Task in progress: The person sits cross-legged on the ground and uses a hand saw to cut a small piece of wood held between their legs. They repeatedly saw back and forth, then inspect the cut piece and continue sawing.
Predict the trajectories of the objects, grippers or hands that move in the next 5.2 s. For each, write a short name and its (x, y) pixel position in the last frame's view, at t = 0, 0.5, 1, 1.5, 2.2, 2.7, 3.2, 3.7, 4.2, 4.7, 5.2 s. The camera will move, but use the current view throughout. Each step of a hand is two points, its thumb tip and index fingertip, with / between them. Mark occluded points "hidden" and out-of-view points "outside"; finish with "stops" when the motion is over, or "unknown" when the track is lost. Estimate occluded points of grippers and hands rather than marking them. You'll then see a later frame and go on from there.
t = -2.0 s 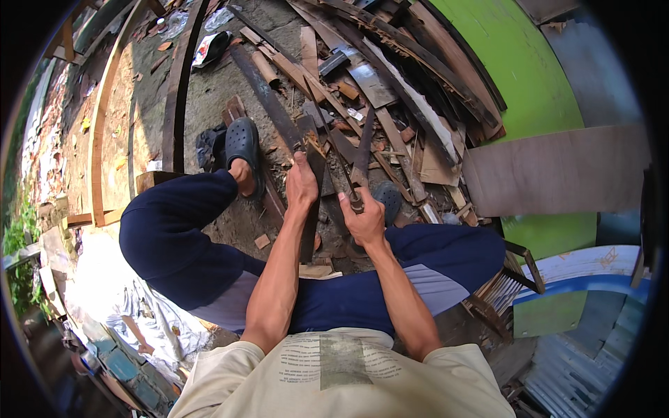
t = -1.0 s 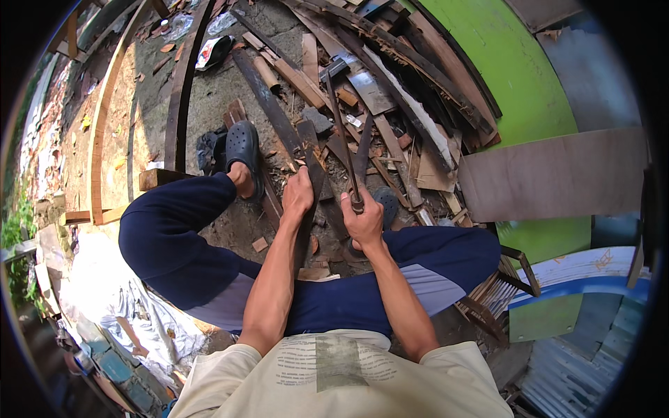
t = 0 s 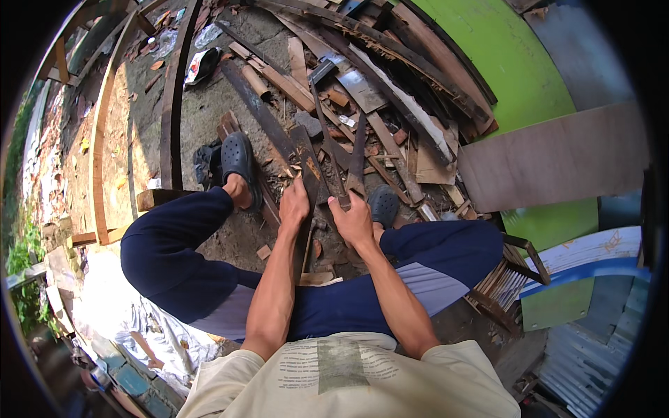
machete with wooden handle: (329, 152) (321, 185) (328, 144) (323, 178) (338, 150) (322, 179) (325, 156) (316, 176) (322, 180) (325, 162) (323, 155)
narrow dark wooden plank: (305, 222) (306, 223) (304, 222) (303, 214) (308, 220) (304, 215) (301, 220) (299, 217) (293, 216) (298, 216) (293, 214)
left hand: (297, 178)/(299, 188) (297, 178)/(300, 187) (295, 174)/(298, 185) (295, 168)/(298, 180) (299, 171)/(301, 182) (297, 173)/(299, 183) (295, 174)/(297, 181) (291, 175)/(291, 180) (285, 172)/(287, 180) (292, 180)/(292, 185) (284, 172)/(285, 173)
right hand: (333, 198)/(340, 197) (326, 205)/(335, 207) (330, 195)/(337, 197) (333, 201)/(339, 199) (335, 201)/(339, 201) (332, 203)/(338, 205) (329, 205)/(336, 209) (325, 207)/(329, 208) (330, 205)/(336, 204) stops

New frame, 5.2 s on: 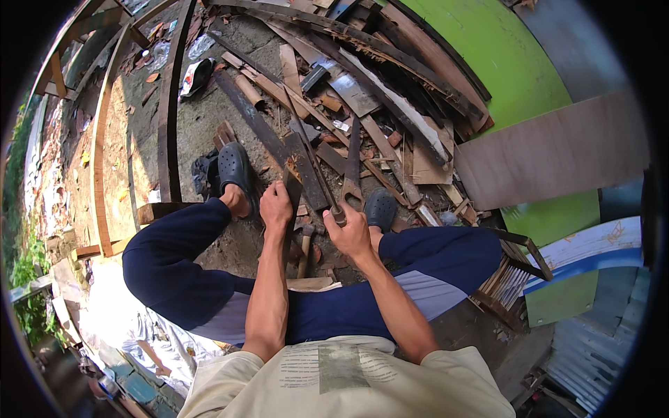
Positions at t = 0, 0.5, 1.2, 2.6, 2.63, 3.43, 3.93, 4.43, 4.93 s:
machete with wooden handle: (316, 163) (321, 179) (327, 172) (334, 201) (334, 201) (305, 220) (314, 229) stops
narrow dark wooden plank: (291, 222) (297, 228) (294, 224) (297, 238) (298, 239) (288, 232) (293, 222) (301, 212) (298, 210)
left hand: (280, 180)/(281, 181) (284, 189)/(286, 196) (281, 190)/(286, 208) (290, 201)/(289, 213) (290, 201)/(289, 213) (277, 193)/(280, 206) (291, 187)/(287, 205) (302, 175)/(287, 194) (299, 175)/(281, 190)
right hand: (325, 214)/(331, 212) (322, 203)/(329, 213) (330, 188)/(342, 190) (348, 230)/(360, 222) (349, 229)/(361, 221) (325, 246)/(333, 237) (313, 212)/(329, 187) (315, 220)/(326, 194) (318, 215)/(329, 199)

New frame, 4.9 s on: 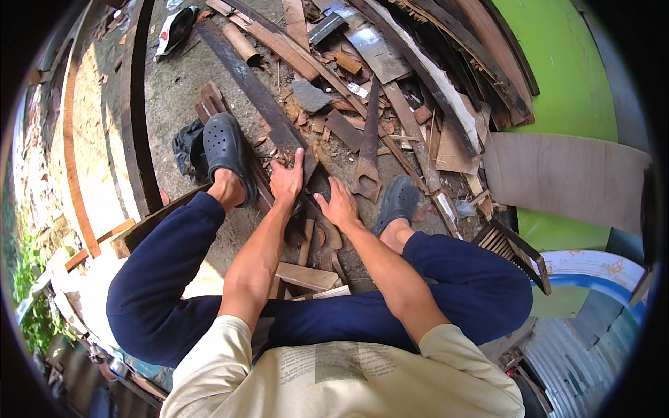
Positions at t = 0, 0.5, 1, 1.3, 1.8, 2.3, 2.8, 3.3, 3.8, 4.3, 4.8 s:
narrow dark wooden plank: (300, 190) (291, 200) (282, 200) (281, 198) (284, 194) (293, 184) stops
rusty hand saw: (369, 144) (368, 144) (368, 147) (375, 156) (367, 130) (338, 220) (336, 225) (328, 215) (352, 178) (348, 178) (337, 177)
short dark wooden board: (306, 164) (312, 176) stops
left hand: (301, 151)/(280, 164) (314, 180)/(284, 179) (307, 173)/(279, 177) (307, 170)/(275, 173) (304, 179)/(280, 159) (304, 148)/(283, 153) (297, 142)/(273, 159) (299, 141)/(276, 154) (292, 146)/(278, 159) stops
right hand: (322, 195)/(336, 176) (353, 196)/(360, 185) (348, 207)/(360, 187) (350, 210)/(364, 199) (376, 160)/(385, 154) (351, 235)/(354, 223) (338, 248)/(353, 221) (338, 240)/(345, 216) stops

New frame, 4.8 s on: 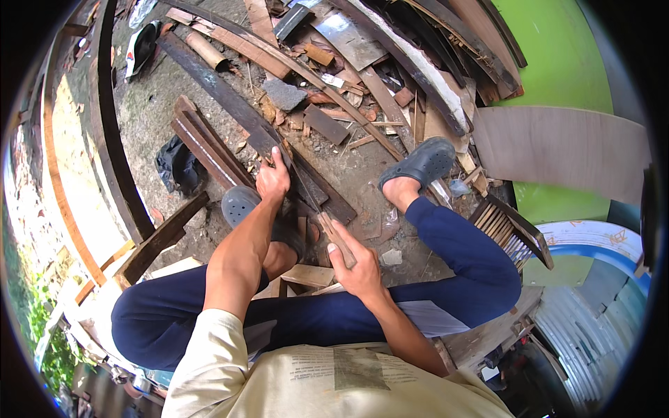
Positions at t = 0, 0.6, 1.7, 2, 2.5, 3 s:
rusty hand saw: (308, 193) (301, 176) (294, 168) (291, 160) (291, 148) (290, 156)
right hand: (329, 240)/(332, 215) (319, 220)/(323, 196) (316, 216)/(320, 194) (309, 200)/(313, 178) (312, 197)/(317, 179) (309, 207)/(314, 186)

